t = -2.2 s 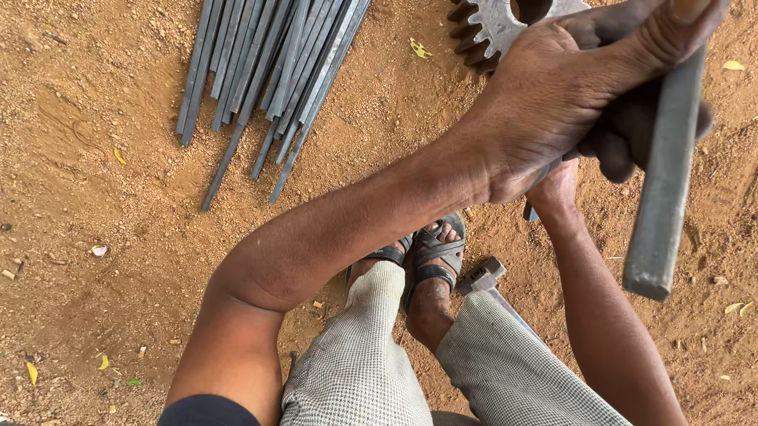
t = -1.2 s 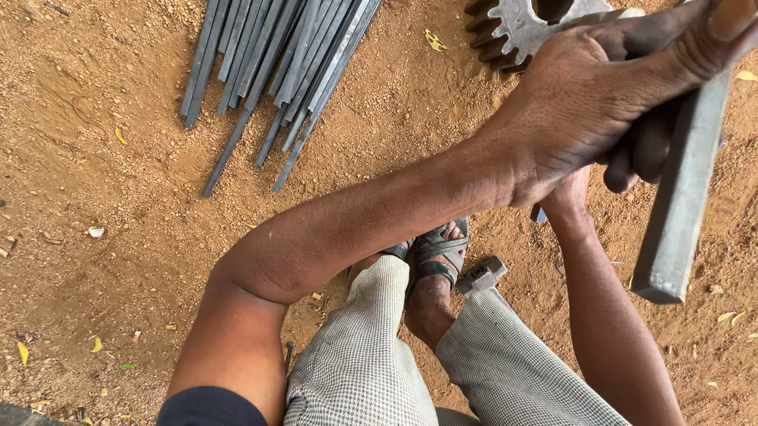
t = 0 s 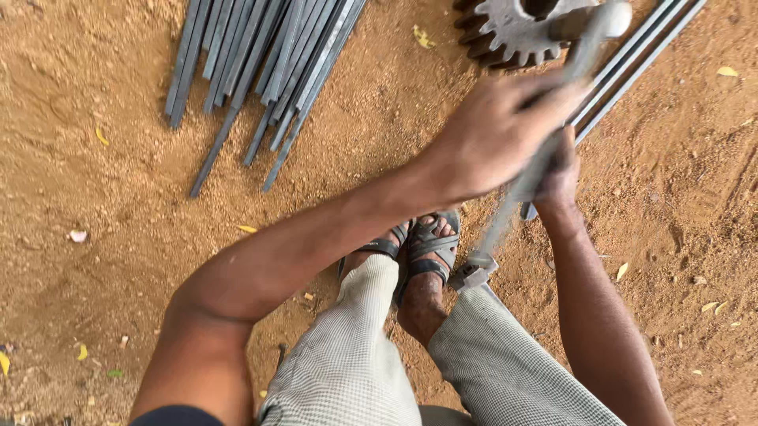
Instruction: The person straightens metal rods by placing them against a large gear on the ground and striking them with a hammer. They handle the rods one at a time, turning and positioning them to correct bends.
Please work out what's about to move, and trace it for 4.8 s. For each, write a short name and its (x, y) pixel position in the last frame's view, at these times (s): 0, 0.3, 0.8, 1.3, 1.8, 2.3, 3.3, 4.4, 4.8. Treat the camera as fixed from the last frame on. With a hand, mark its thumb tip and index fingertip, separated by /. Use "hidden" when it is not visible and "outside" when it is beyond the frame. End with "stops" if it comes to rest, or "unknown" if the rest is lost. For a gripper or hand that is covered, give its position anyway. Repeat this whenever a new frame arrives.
long square metal rod: (542, 154) (484, 71) (464, 83) (467, 81) (550, 95) (630, 163) (440, 102) (416, 108) (469, 92)
hammer with dark metal handle and round head: (572, 77) (564, 80) outside (599, 58) (572, 79) (571, 78) (570, 78) (586, 54) (571, 74)
left hand: (565, 98)/(583, 95) (414, 172)/(422, 144) (378, 188)/(379, 212) (387, 183)/(393, 203) (559, 93)/(542, 141) (650, 78)/(653, 88) (396, 165)/(407, 177) (291, 261)/(287, 237) (400, 181)/(401, 186)
right hand: (527, 136)/(539, 132) (532, 128)/(539, 138) (660, 101)/(655, 108) (557, 113)/(560, 120) (539, 131)/(546, 135) (542, 159)/(544, 158) (528, 151)/(536, 156) (550, 126)/(548, 139) (537, 145)/(540, 155)

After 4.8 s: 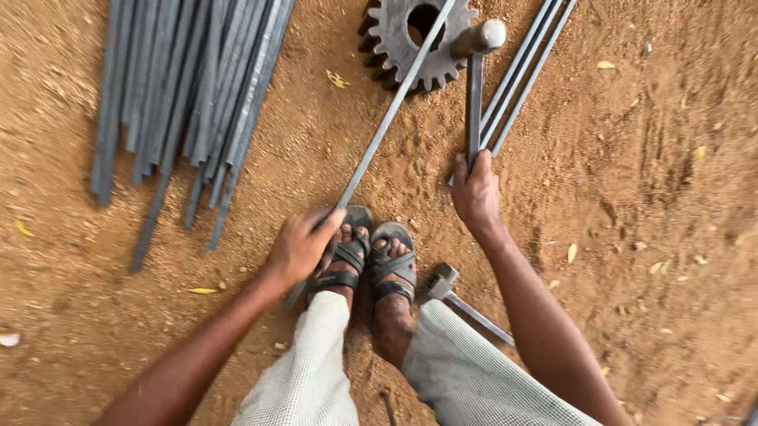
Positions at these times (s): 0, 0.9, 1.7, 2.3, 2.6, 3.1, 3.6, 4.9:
long square metal rod: (385, 124) (488, 201) (381, 133) (367, 148) (366, 149) (379, 137) (445, 195) (489, 204)
hammer with dark metal handle and round head: (475, 92) (479, 74) (477, 93) (521, 72) (501, 69) (478, 93) (469, 51) (474, 76)
left hand: (339, 215)/(343, 219) (419, 99)/(500, 184) (328, 233)/(331, 224) (304, 264)/(305, 292) (297, 274)/(295, 310) (331, 239)/(331, 257) (434, 149)/(464, 206) (451, 107)/(531, 144)
right hand: (462, 157)/(468, 166) (466, 165)/(466, 173) (461, 158)/(468, 168) (491, 130)/(493, 143) (471, 119)/(476, 125) (464, 157)/(466, 165) (468, 157)/(465, 166) (521, 168)/(518, 172)

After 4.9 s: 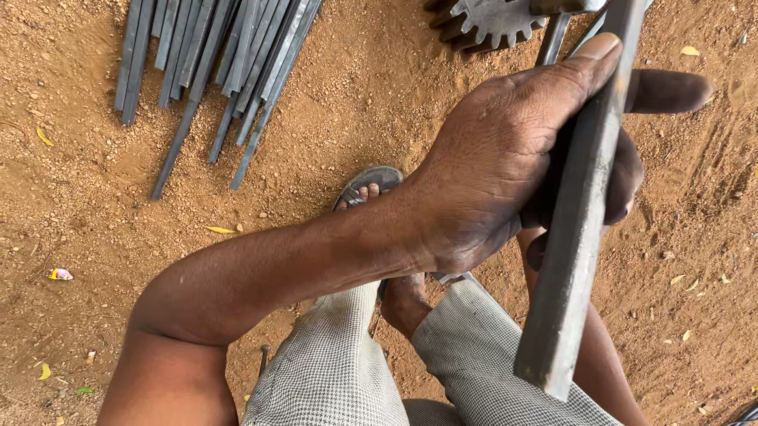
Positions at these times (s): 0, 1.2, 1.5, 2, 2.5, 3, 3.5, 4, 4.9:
long square metal rod: (590, 178) (392, 93) (393, 92) (429, 49) (406, 73) hidden (339, 85) (387, 95) (488, 62)
hammer with dark metal handle and round head: (553, 35) (647, 45) (533, 20) (528, 70) stops
left hand: (582, 47)/(663, 111) (278, 251)/(272, 239) (278, 248)/(271, 246) (330, 189)/(315, 206) (445, 47)/(427, 65) unknown
right hand: (582, 150)/(574, 155) (569, 110)/(570, 116) (505, 105)/(508, 121) (501, 138)/(501, 150) stops

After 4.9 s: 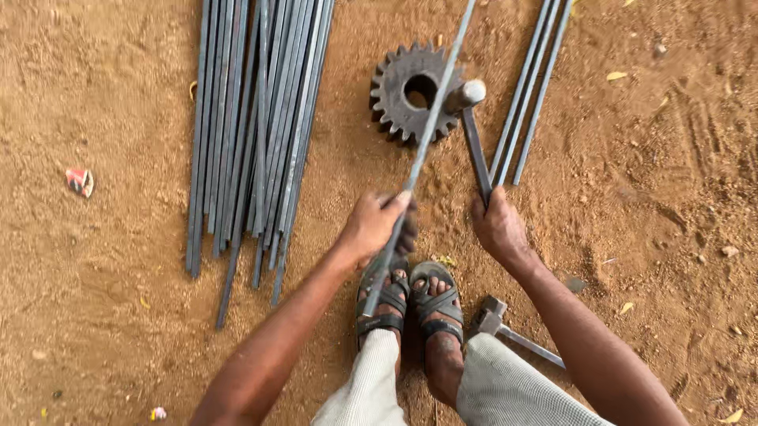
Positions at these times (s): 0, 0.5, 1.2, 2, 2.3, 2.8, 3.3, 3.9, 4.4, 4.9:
long square metal rod: (420, 154) (497, 169) (483, 173) (381, 177) (383, 181) (375, 184) (388, 191) (480, 206) (426, 203) (376, 176)
hammer with dark metal handle and round head: (474, 142) (470, 92) (470, 94) (476, 136) (513, 103) (457, 105) (470, 136) (468, 89) (476, 136) (473, 132)
left hand: (405, 193)/(417, 209) (466, 107)/(510, 128) (459, 112)/(496, 123) (321, 310)/(324, 327) (316, 338)/(309, 328) (314, 341)/(305, 331) (368, 228)/(377, 246) (457, 110)/(486, 120) (429, 140)/(453, 147) (313, 312)/(318, 317)
right hand: (479, 196)/(485, 206) (483, 193)/(490, 195) (482, 193)/(491, 195) (480, 191)/(485, 201) (501, 171)/(504, 182) (469, 170)/(476, 180) (476, 192)/(484, 201) (477, 199)/(487, 199) (477, 191)/(484, 196) (478, 192)/(488, 201)

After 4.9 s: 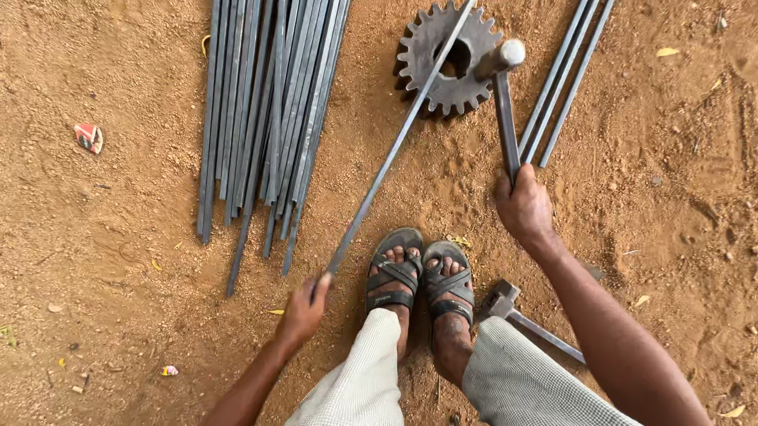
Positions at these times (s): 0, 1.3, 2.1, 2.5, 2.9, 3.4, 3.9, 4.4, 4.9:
long square metal rod: (394, 150) (411, 148) (517, 197) (482, 194) (395, 177) (398, 191) (401, 187) (392, 184) (392, 186)
hammer with dark metal handle and round head: (505, 109) (504, 116) (503, 67) (506, 69) (507, 114) (501, 94) (673, 118) (583, 72) (508, 110)
left hand: (323, 285)/(327, 290) (341, 266)/(342, 278) (507, 80)/(546, 82) (486, 87)/(519, 98) (362, 235)/(360, 250) (329, 341)/(324, 370) stops
right hand: (503, 174)/(512, 184) (503, 178)/(510, 189) (501, 179)/(516, 164) (503, 180)/(507, 179) (502, 176)/(511, 186) (496, 156)/(505, 171) (596, 126)/(558, 140) (538, 115)/(548, 122) (508, 163)/(508, 176)

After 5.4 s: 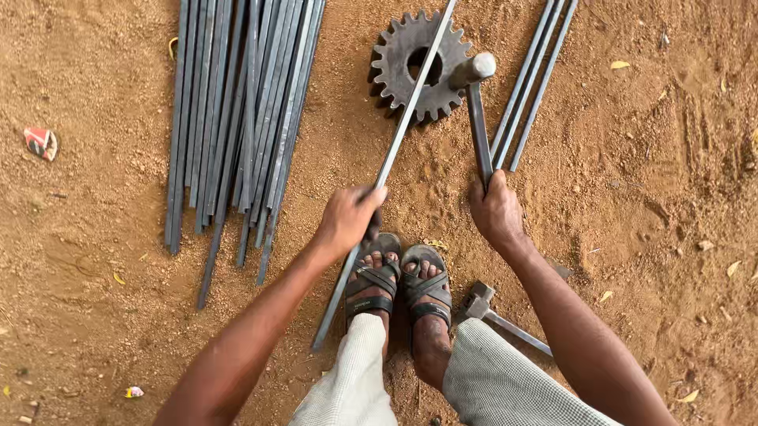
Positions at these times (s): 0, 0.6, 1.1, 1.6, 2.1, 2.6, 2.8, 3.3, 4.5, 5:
long square metal rod: (385, 172) (448, 204) (417, 202) (394, 167) (378, 195) (380, 197) (378, 199) (377, 192) (470, 216) (491, 211)
hammer with dark metal handle and round head: (477, 118) (490, 123) (484, 119) (478, 118) (480, 96) (531, 80) (470, 83) (477, 119) (479, 63) (482, 66)
left hand: (379, 193)/(379, 214) (439, 76)/(483, 105) (431, 113)/(448, 141) (323, 303)/(315, 304) (309, 357)/(314, 390) (308, 357)/(317, 386) (308, 359)/(318, 385) (346, 264)/(338, 280) (474, 79)/(497, 61) (469, 89)/(518, 107)
right hand: (479, 179)/(486, 186) (482, 176)/(491, 188) (481, 176)/(488, 186) (476, 179)/(483, 187) (476, 161)/(483, 173) (485, 130)/(481, 145) (472, 151)/(480, 162) (478, 177)/(483, 187) (476, 184)/(480, 191) (480, 180)/(486, 184)

